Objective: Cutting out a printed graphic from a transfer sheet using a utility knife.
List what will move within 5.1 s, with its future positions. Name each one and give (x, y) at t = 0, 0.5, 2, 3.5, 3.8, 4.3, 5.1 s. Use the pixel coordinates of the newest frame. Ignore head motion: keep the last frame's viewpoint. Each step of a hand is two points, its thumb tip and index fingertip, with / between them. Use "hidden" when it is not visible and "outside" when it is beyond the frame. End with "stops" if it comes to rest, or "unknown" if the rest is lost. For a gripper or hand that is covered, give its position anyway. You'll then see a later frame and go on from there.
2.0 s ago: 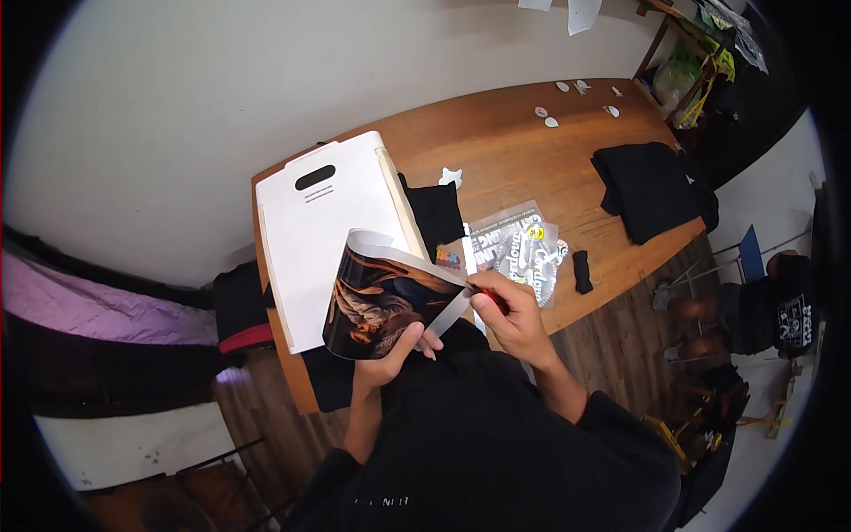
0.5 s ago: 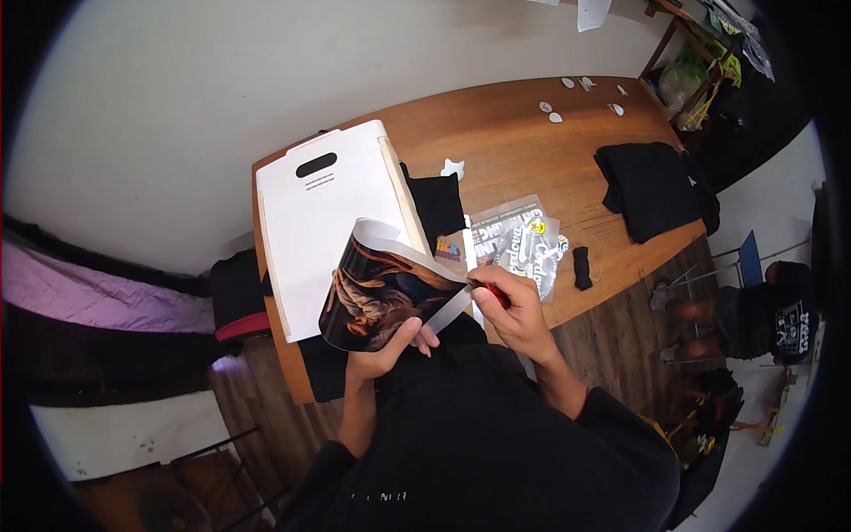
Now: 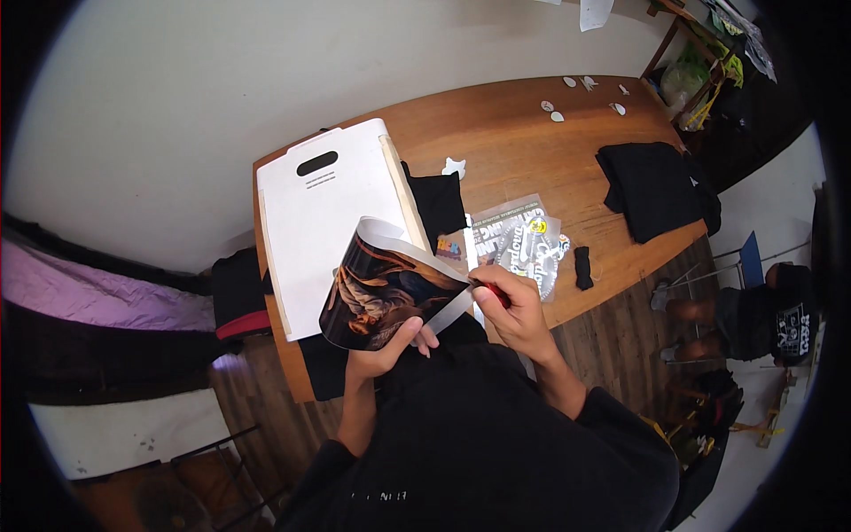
transfer sheet with dark orange printed graphic: (387, 289) (388, 289) (389, 289) hidden (393, 288) (403, 284) (389, 285)

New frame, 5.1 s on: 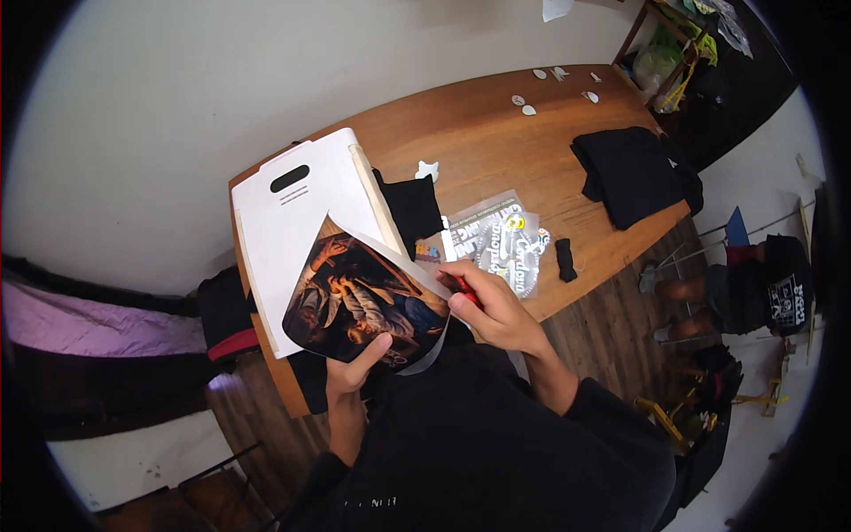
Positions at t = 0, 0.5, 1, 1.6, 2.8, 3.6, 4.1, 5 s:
transfer sheet with dark orange printed graphic: (364, 299) (368, 300) (368, 301) (371, 302) (377, 309) stops
red-handled thread snips: (459, 283) (468, 294) stops
left hand: (385, 339)/(371, 299) (385, 342)/(366, 298) (386, 344)/(369, 300) (388, 338)/(379, 309) (392, 339)/(388, 318) (393, 339)/(385, 311) (396, 338)/(392, 316) (392, 338)/(386, 312)

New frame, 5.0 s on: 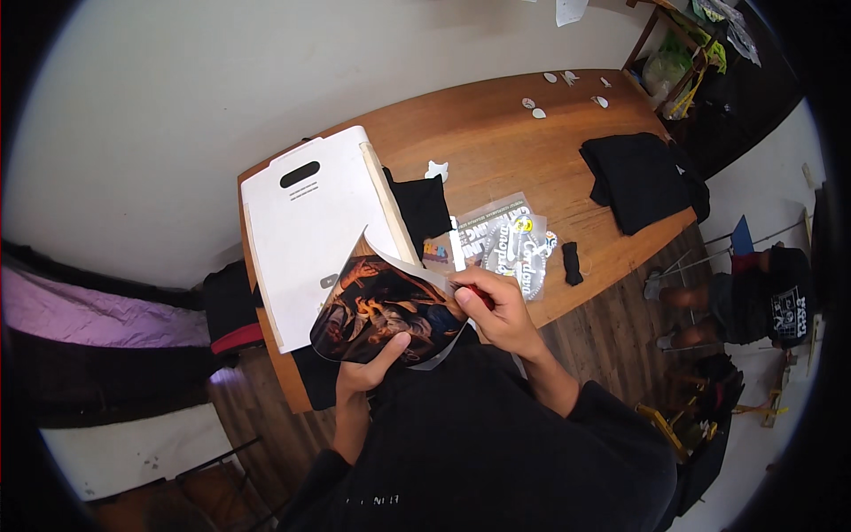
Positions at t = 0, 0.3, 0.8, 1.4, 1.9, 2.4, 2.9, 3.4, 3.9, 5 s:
transfer sheet with dark orange printed graphic: (387, 307) (392, 309) (394, 311) (394, 311) (395, 311) (395, 311) (396, 310) (397, 310) (396, 310) (413, 316)
red-handled thread snips: (479, 294) (479, 293) (478, 292) (480, 293) (479, 294) (479, 293) (478, 291) (478, 291) (499, 269) (504, 290)
right hand: (458, 289)/(448, 280) (459, 285)/(448, 280) (456, 289)/(448, 279) (455, 288)/(449, 282) (456, 291)/(450, 282) (457, 287)/(451, 279) (458, 288)/(448, 281) (459, 286)/(449, 283) (512, 242)/(485, 256) (483, 301)/(476, 286)

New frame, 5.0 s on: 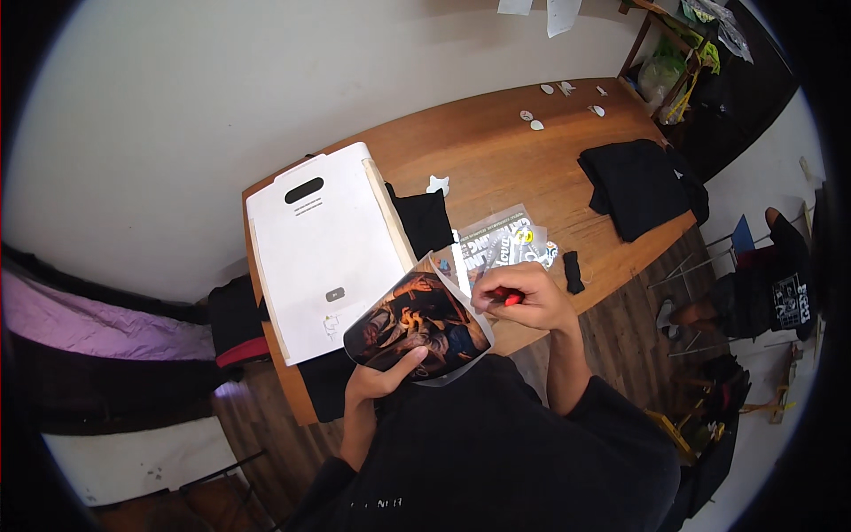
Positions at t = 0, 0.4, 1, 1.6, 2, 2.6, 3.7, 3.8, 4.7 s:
transfer sheet with dark orange printed graphic: (418, 326) (415, 323) (401, 315) (400, 315) (400, 315) (401, 316) (408, 320) stops
red-handled thread snips: (504, 298) (496, 294) (518, 250) (481, 298) stops
left hand: (417, 348)/(416, 325) (417, 345)/(416, 323) (409, 343)/(399, 310) (409, 342)/(402, 317) stops
right hand: (485, 309)/(477, 296) (483, 296)/(479, 279) (513, 250)/(510, 242) (463, 296)/(454, 282) stops

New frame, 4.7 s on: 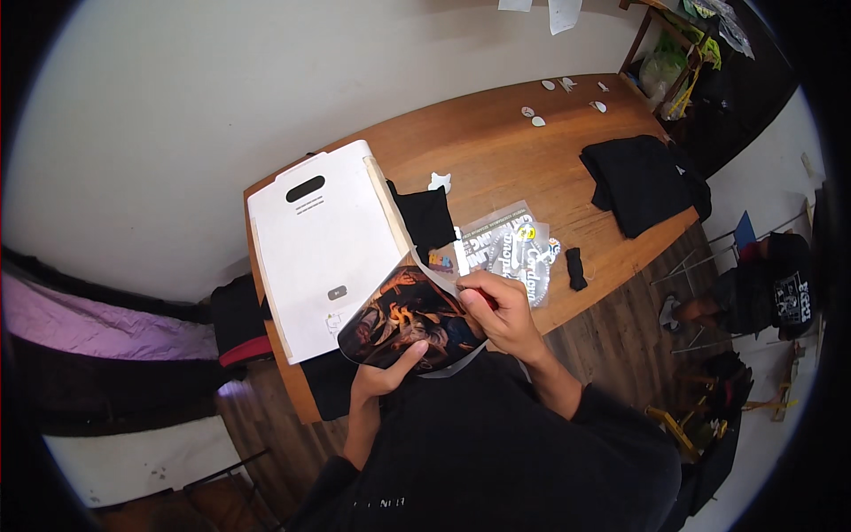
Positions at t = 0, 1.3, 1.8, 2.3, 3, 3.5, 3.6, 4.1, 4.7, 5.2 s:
transfer sheet with dark orange printed graphic: (411, 319) (383, 298) (388, 302) stops
red-handled thread snips: (483, 297) (489, 274) (478, 276) (486, 278) (507, 255) (475, 288) (476, 289) (477, 294) stops
left hand: (416, 346)/(410, 317) (394, 322)/(390, 305) (401, 330)/(397, 314) stops
right hand: (463, 290)/(457, 285) (495, 242)/(467, 246) (466, 283)/(458, 264) (496, 281)/(475, 265) (474, 262)/(468, 258) (460, 291)/(450, 269) (457, 295)/(449, 273) (457, 298)/(450, 280) stops

